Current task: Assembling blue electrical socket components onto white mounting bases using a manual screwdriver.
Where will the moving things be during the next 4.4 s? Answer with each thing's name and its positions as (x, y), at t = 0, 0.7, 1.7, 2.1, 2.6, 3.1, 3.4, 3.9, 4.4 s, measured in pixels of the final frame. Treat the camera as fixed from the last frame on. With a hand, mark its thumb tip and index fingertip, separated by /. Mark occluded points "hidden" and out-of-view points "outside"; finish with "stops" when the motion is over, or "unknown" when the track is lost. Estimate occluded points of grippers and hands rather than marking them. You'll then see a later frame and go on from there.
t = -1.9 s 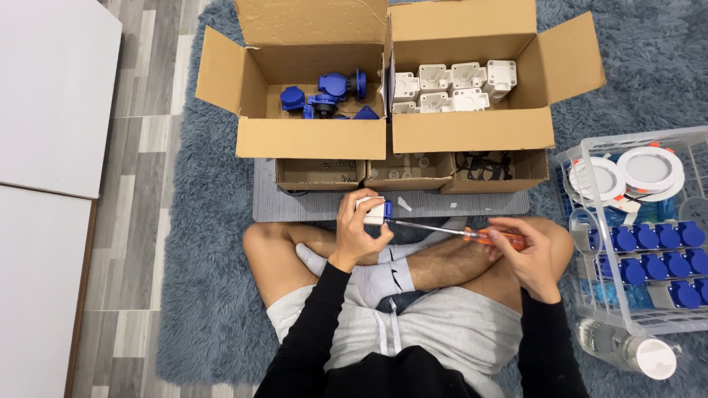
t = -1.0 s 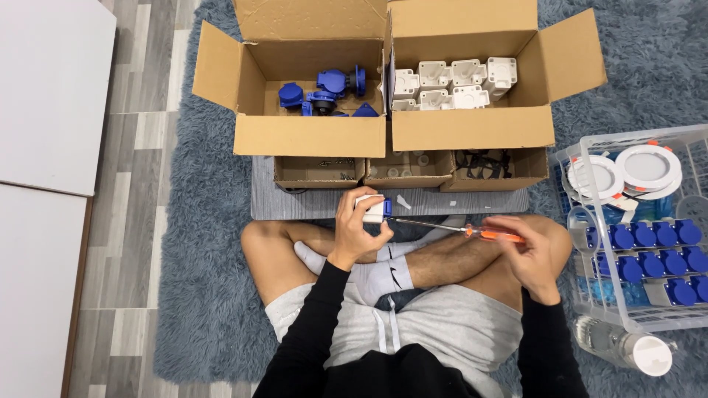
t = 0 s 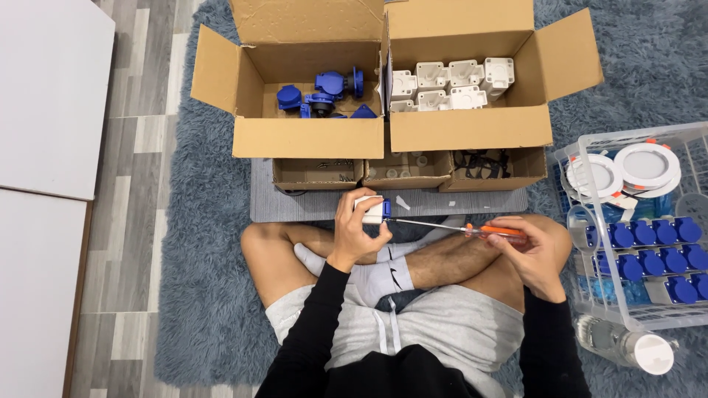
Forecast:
left hand: (385, 223)/(383, 200) (385, 222)/(382, 199) (388, 220)/(383, 199) (391, 218)/(389, 201) (355, 182)/(360, 181) (388, 217)/(385, 199) (390, 221)/(386, 191) (389, 223)/(393, 203) (388, 223)/(393, 208)
right hand: (491, 238)/(494, 223) (487, 238)/(491, 222) (493, 234)/(488, 225) (496, 239)/(491, 229) (510, 236)/(502, 226) (508, 239)/(504, 223) (518, 233)/(510, 219) (521, 233)/(512, 223) (516, 234)/(508, 225)

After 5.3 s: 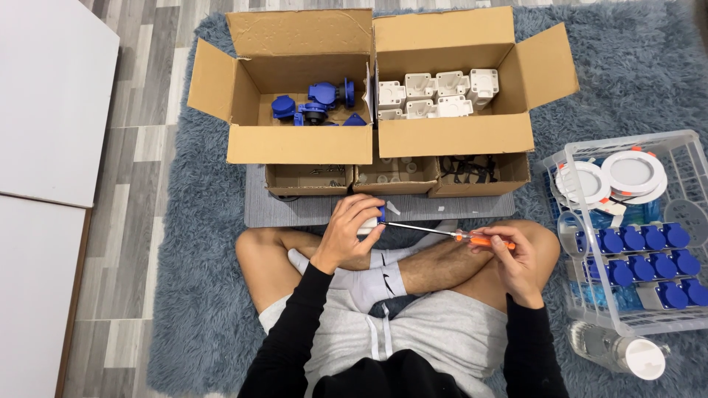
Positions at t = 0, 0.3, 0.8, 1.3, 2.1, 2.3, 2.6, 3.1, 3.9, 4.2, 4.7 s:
right hand: (497, 237)/(487, 230) (496, 237)/(486, 231) (498, 235)/(488, 229) (495, 237)/(487, 230) (478, 241)/(477, 231) (474, 239)/(470, 223) (480, 237)/(479, 225) (484, 230)/(478, 220) (480, 238)/(482, 223) (488, 224)/(475, 219) (473, 240)/(473, 222)

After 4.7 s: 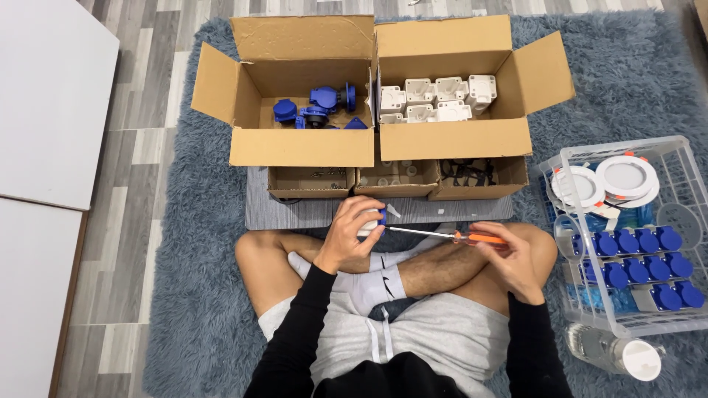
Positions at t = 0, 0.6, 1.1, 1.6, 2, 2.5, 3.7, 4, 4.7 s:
left hand: (385, 226)/(384, 218) (385, 226)/(384, 218) (385, 227)/(383, 218) (384, 228)/(384, 218) (381, 230)/(384, 218) (381, 230)/(384, 219) (352, 204)/(356, 201) (334, 189)/(331, 189) (389, 228)/(384, 197)
right hand: (471, 244)/(471, 226) (473, 244)/(477, 221) (478, 244)/(481, 225) (480, 243)/(483, 229) (484, 234)/(480, 226) (472, 246)/(474, 229) (494, 244)/(489, 235) (495, 244)/(492, 236) (506, 235)/(500, 226)

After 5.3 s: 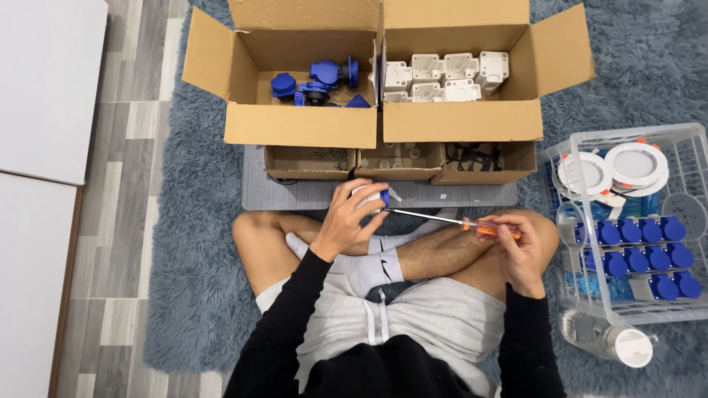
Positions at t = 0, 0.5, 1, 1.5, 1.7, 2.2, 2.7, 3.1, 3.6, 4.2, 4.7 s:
right hand: (504, 227)/(499, 219) (501, 223)/(494, 216) (499, 222)/(492, 215) (480, 233)/(481, 214) (490, 218)/(480, 209) (483, 224)/(473, 210) (481, 229)/(486, 217) (490, 214)/(477, 212) (486, 220)/(477, 214) (491, 221)/(480, 216) (492, 230)/(485, 224)

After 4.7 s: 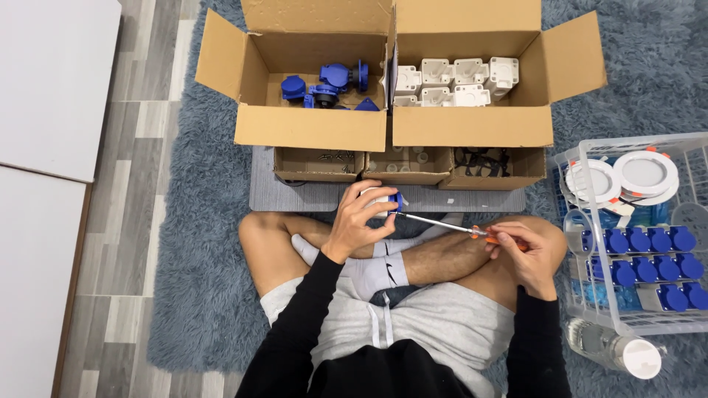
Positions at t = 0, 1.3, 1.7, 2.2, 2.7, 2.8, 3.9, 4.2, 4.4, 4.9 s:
orange-handled screwdriver: (466, 230) (485, 228) (472, 224) (472, 230) (464, 228) stops
left hand: (393, 213)/(398, 205) (374, 202)/(371, 195) (393, 215)/(388, 185) (390, 217)/(394, 206) (397, 214)/(397, 207) (397, 213)/(399, 206) (398, 223)/(399, 215) (397, 222)/(399, 215) (397, 223)/(401, 217) (392, 224)/(400, 216)
right hand: (500, 234)/(492, 228) (522, 241)/(509, 227) (525, 240)/(514, 231) (520, 236)/(513, 234) (509, 231)/(502, 228) (509, 231)/(504, 230) (500, 227)/(493, 228) (487, 242)/(490, 235) (497, 227)/(482, 230) (484, 243)/(486, 229)

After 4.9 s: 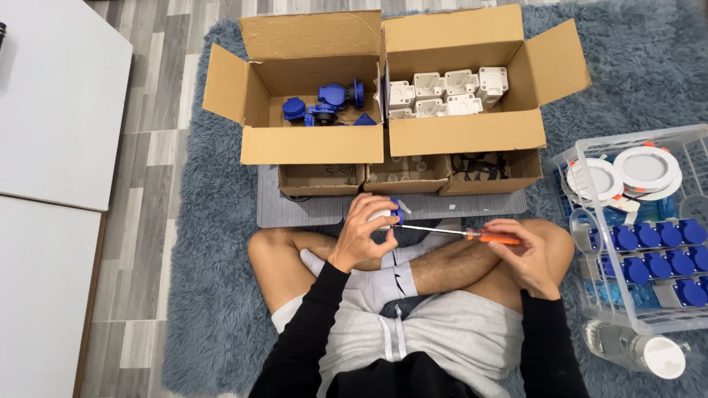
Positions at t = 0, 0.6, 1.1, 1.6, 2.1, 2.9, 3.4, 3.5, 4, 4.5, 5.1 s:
orange-handled screwdriver: (461, 232) (461, 231) (462, 234) (466, 238) (472, 240) (405, 267) (393, 272) (392, 269) (395, 263) stops
blue socket with round cap: (397, 212) (395, 211) (396, 211) (398, 211) (398, 212) (396, 212) (392, 217) (390, 214) (377, 213) (408, 265) (364, 247)
left hand: (392, 230)/(399, 222) (390, 228)/(397, 221) (392, 227)/(396, 222) (397, 225)/(398, 220) (386, 218)/(390, 217) (389, 232)/(403, 203) (388, 235)/(405, 209) (392, 232)/(404, 205) (387, 230)/(389, 208) (414, 281)/(419, 262) (385, 261)/(364, 247)
right hand: (485, 243)/(486, 229) (483, 245)/(488, 225) (485, 246)/(491, 229) (494, 246)/(491, 237) (502, 246)/(497, 236) (409, 272)/(405, 260) (388, 304)/(386, 277) (386, 304)/(387, 277) (392, 290)/(392, 270) (428, 252)/(423, 242) (484, 224)/(478, 217)

